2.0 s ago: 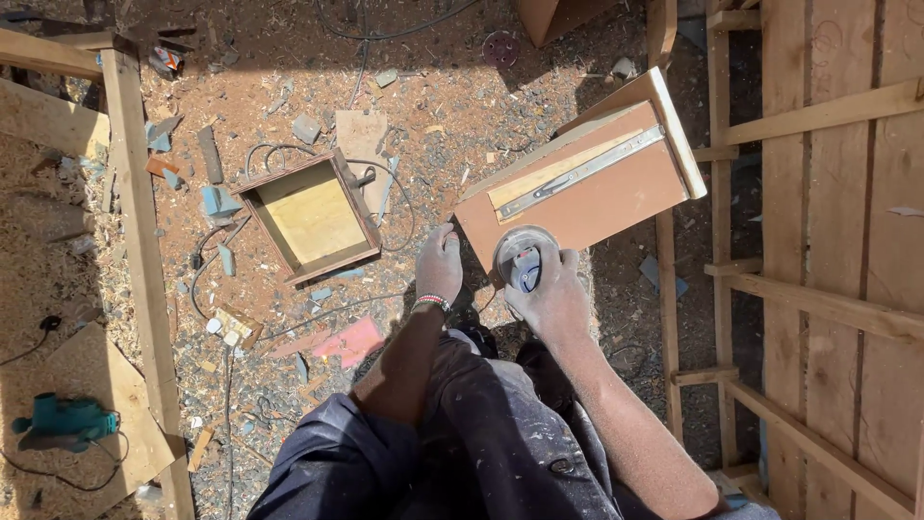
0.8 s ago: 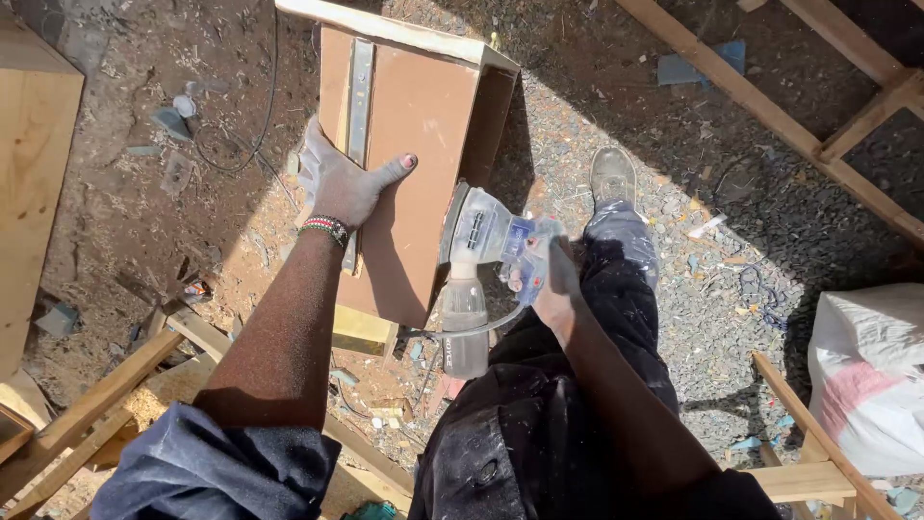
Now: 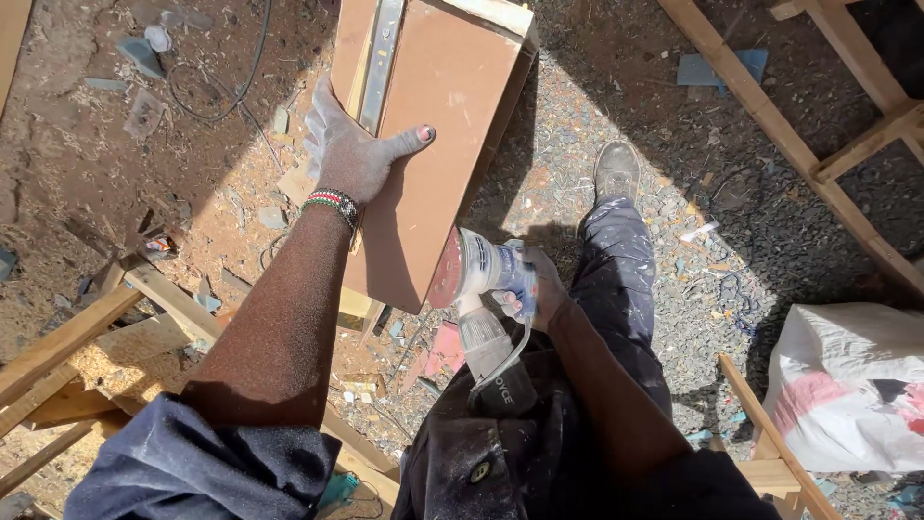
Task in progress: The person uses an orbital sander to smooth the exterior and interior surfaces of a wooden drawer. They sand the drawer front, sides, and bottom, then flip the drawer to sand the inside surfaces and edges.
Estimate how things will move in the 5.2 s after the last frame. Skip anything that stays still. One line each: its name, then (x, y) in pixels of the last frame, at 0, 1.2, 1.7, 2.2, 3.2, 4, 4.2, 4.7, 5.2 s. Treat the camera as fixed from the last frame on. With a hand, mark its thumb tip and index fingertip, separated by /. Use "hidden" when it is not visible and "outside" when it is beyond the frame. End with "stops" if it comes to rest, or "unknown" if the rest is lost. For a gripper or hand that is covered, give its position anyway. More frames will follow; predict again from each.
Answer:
grey and blue orbital sander: (485, 270) (513, 201) (493, 223) (469, 256) (493, 184) (551, 104) (586, 75) (598, 71) (621, 74)
left hand: (430, 134)/(328, 77) (421, 119)/(339, 74) (414, 123)/(322, 62) (395, 123)/(308, 63) (415, 128)/(313, 50) (425, 138)/(315, 63) (430, 141)/(318, 64) (432, 148)/(319, 67) (427, 143)/(321, 75)
right hand: (517, 254)/(495, 261) (525, 257)/(563, 196) (503, 286)/(557, 236) (477, 309)/(511, 270) (546, 216)/(558, 199) (595, 151)/(635, 108) (628, 131)/(629, 91) (642, 119)/(643, 106) (670, 132)/(655, 131)

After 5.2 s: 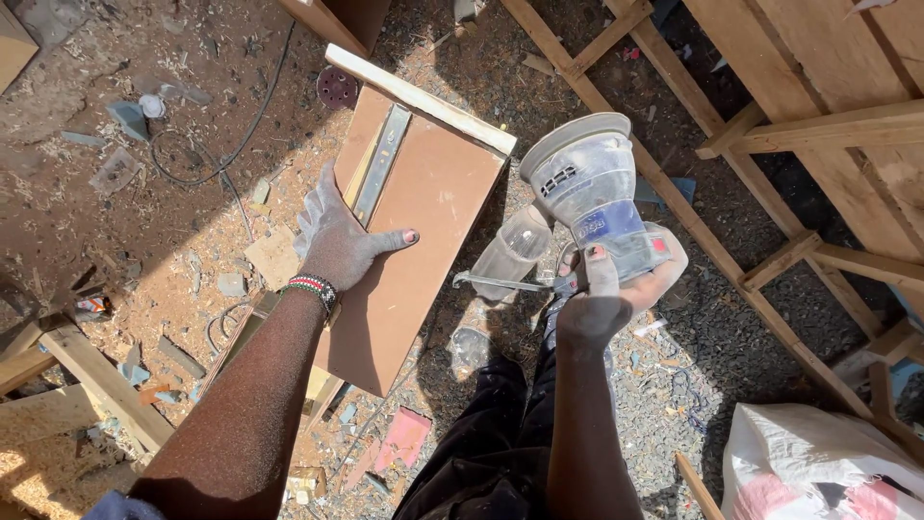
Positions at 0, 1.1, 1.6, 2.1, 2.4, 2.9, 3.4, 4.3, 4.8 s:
grey and blue orbital sander: (592, 195) (501, 273) (480, 329) (552, 305) (598, 298) (596, 297) (579, 269) (554, 274) (519, 230)
left hand: (420, 233)/(326, 165) (424, 232)/(335, 157) (425, 236)/(332, 160) (440, 245)/(347, 168) (441, 247)/(346, 170) (487, 284)/(447, 231) (524, 306)/(518, 289) (545, 301)/(542, 293) (532, 238)/(513, 239)
right hand: (633, 245)/(620, 243) (548, 268)/(514, 284) (527, 322)/(507, 323) (559, 300)/(578, 258) (599, 310)/(627, 276) (601, 315)/(634, 278) (583, 274)/(609, 243) (555, 288)/(557, 248) (525, 235)/(517, 212)

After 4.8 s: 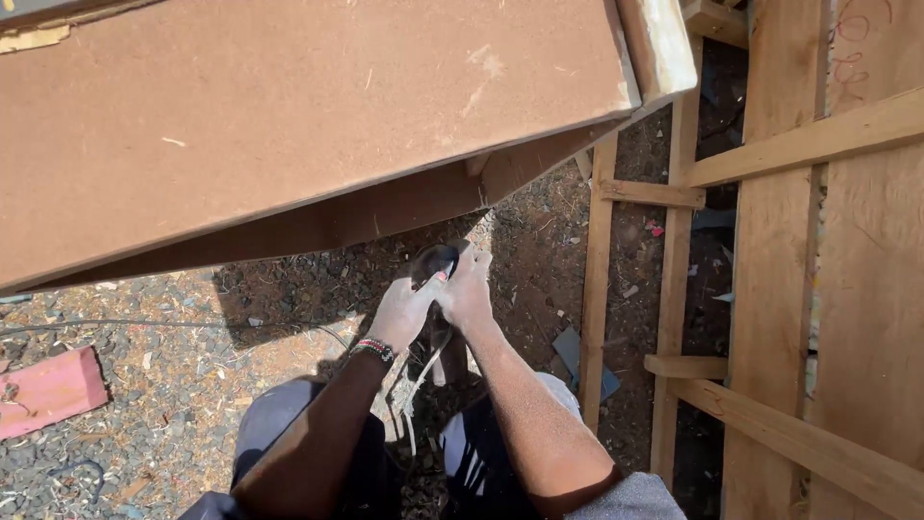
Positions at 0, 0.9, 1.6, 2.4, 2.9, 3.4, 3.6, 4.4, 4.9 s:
grey and blue orbital sander: (437, 267) (462, 201) (467, 193) (463, 183) (448, 190) (456, 192) (454, 190) (437, 198) (453, 194)
left hand: (443, 286)/(422, 273) (471, 221)/(436, 200) (481, 215)/(454, 197) (445, 227)/(462, 211) (442, 223)/(427, 209) (447, 220)/(451, 217) (448, 226)/(450, 208) (440, 216)/(427, 208) (441, 229)/(451, 213)
right hand: (439, 277)/(454, 249) (444, 197)/(468, 186) (454, 176)/(477, 176) (502, 183)/(519, 182) (449, 198)/(474, 190) (489, 198)/(461, 193) (449, 194)/(458, 182) (452, 195)/(468, 197) (450, 192)/(481, 185)

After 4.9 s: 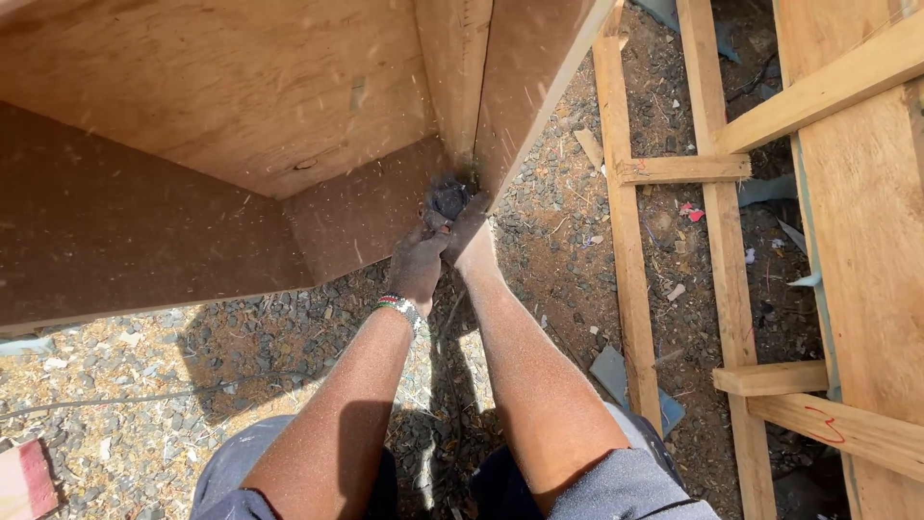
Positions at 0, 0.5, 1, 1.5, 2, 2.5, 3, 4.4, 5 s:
grey and blue orbital sander: (448, 202) (450, 199) (443, 203) (451, 199) (413, 226) (361, 250) (446, 218) (444, 263) (436, 174)
left hand: (438, 244)/(447, 224) (441, 237)/(448, 225) (441, 233)/(436, 229) (456, 217)/(448, 216) (451, 241)/(422, 259) (418, 252)/(391, 260) (455, 243)/(450, 216) (402, 234)/(403, 245) (386, 185)/(399, 170)
right hand: (445, 201)/(480, 190) (470, 196)/(453, 193) (464, 198)/(474, 197) (448, 204)/(475, 195) (423, 211)/(457, 203) (460, 242)/(486, 242) (525, 271)/(541, 283) (419, 238)/(430, 268) (395, 269)/(389, 225)

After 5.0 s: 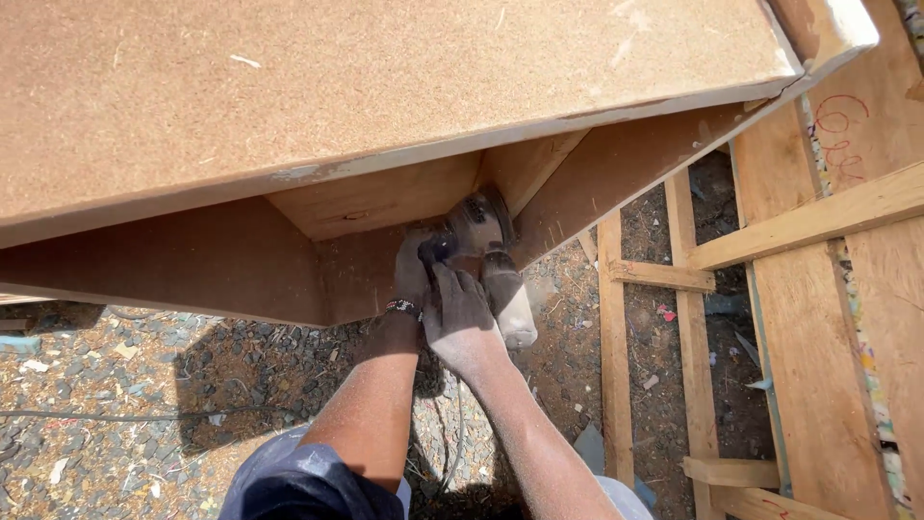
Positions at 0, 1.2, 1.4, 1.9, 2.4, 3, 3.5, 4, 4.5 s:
grey and blue orbital sander: (471, 231) (489, 165) (501, 151) (488, 150) (476, 168) (493, 144) (500, 131) (479, 141) (460, 192)
left hand: (422, 233)/(432, 223) (416, 171)/(413, 146) (400, 157)/(398, 136) (383, 152)/(398, 147) (388, 164)/(411, 166) (363, 138)/(416, 131) (383, 132)/(420, 123) (440, 175)/(384, 146) (431, 213)/(374, 192)
right hand: (425, 305)/(427, 266) (417, 283)/(422, 239) (421, 283)/(431, 215) (411, 287)/(433, 227) (406, 290)/(417, 231) (504, 274)/(564, 235) (518, 281)/(537, 273) (512, 261)/(516, 269) (463, 298)/(485, 297)

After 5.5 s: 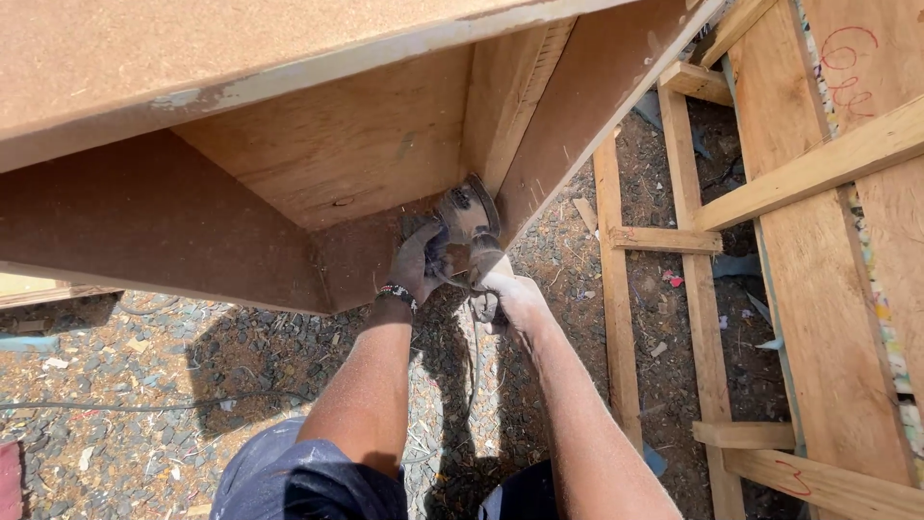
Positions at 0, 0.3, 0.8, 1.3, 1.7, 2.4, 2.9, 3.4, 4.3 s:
grey and blue orbital sander: (462, 220) (451, 200) (432, 171) (452, 224) (443, 215) (441, 195) (456, 215) (433, 159) (451, 220)
left hand: (437, 229)/(443, 237) (444, 240)/(434, 236) (432, 218)/(426, 217) (435, 241)/(428, 251) (422, 222)/(430, 221) (422, 215)/(427, 223) (454, 241)/(445, 230) (422, 198)/(386, 185) (430, 225)/(430, 229)
right hand: (473, 285)/(479, 290) (488, 276)/(509, 269) (507, 253)/(543, 247) (481, 293)/(512, 287) (464, 286)/(486, 262) (451, 278)/(478, 242) (490, 289)/(531, 275) (486, 256)/(514, 243) (457, 286)/(486, 250)

